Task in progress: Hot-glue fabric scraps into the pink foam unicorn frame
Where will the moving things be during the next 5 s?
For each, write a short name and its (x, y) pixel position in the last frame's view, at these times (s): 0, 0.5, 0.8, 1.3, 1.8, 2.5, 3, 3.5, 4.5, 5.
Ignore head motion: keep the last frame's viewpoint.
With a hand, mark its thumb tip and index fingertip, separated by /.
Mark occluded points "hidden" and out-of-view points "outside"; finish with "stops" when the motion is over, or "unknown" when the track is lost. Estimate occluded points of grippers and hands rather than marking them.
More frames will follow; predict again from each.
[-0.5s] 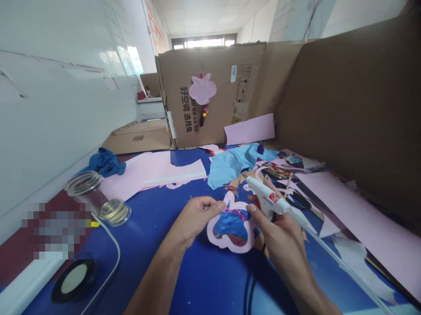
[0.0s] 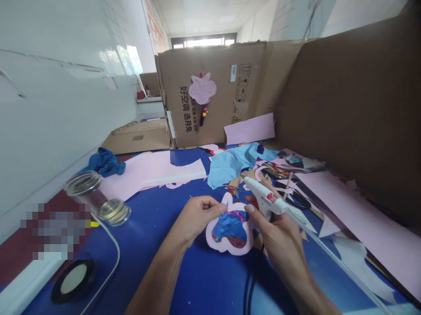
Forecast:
pink foam frame with blue fabric: (230, 227) (232, 226) (232, 227) (231, 231) (230, 233) (235, 223) (225, 211) (228, 219) (224, 221) (224, 231)
white hot glue gun: (264, 196) (265, 196) (267, 197) (263, 197) (261, 197) (274, 195) (275, 195) (271, 195) (261, 198) (254, 200)
left hand: (232, 205)/(220, 216) (228, 199)/(221, 216) (231, 204)/(219, 217) (233, 209)/(221, 218) (235, 204)/(223, 217) (234, 209)/(224, 213) (222, 198)/(219, 198) (227, 203)/(224, 204) (226, 202)/(217, 206) (231, 215)/(221, 220)
right hand: (246, 201)/(257, 183) (247, 200)/(258, 182) (248, 200)/(259, 182) (246, 203)/(257, 184) (243, 203)/(254, 185) (254, 197)/(265, 182) (257, 197)/(265, 184) (255, 197)/(257, 187) (247, 202)/(253, 186) (240, 208)/(249, 187)

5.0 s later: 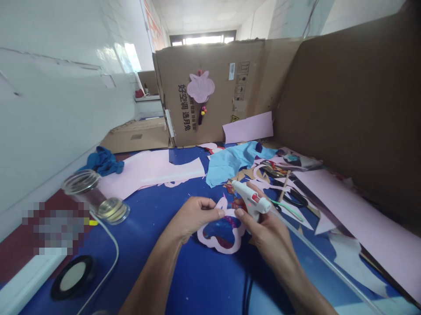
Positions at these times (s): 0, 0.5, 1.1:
pink foam frame with blue fabric: (221, 229) (220, 238) (223, 234)
left hand: (228, 213)/(218, 218) (226, 215)/(225, 204) (223, 221)/(227, 214)
right hand: (237, 206)/(246, 185) (234, 208)/(238, 189) (238, 206)/(241, 190)

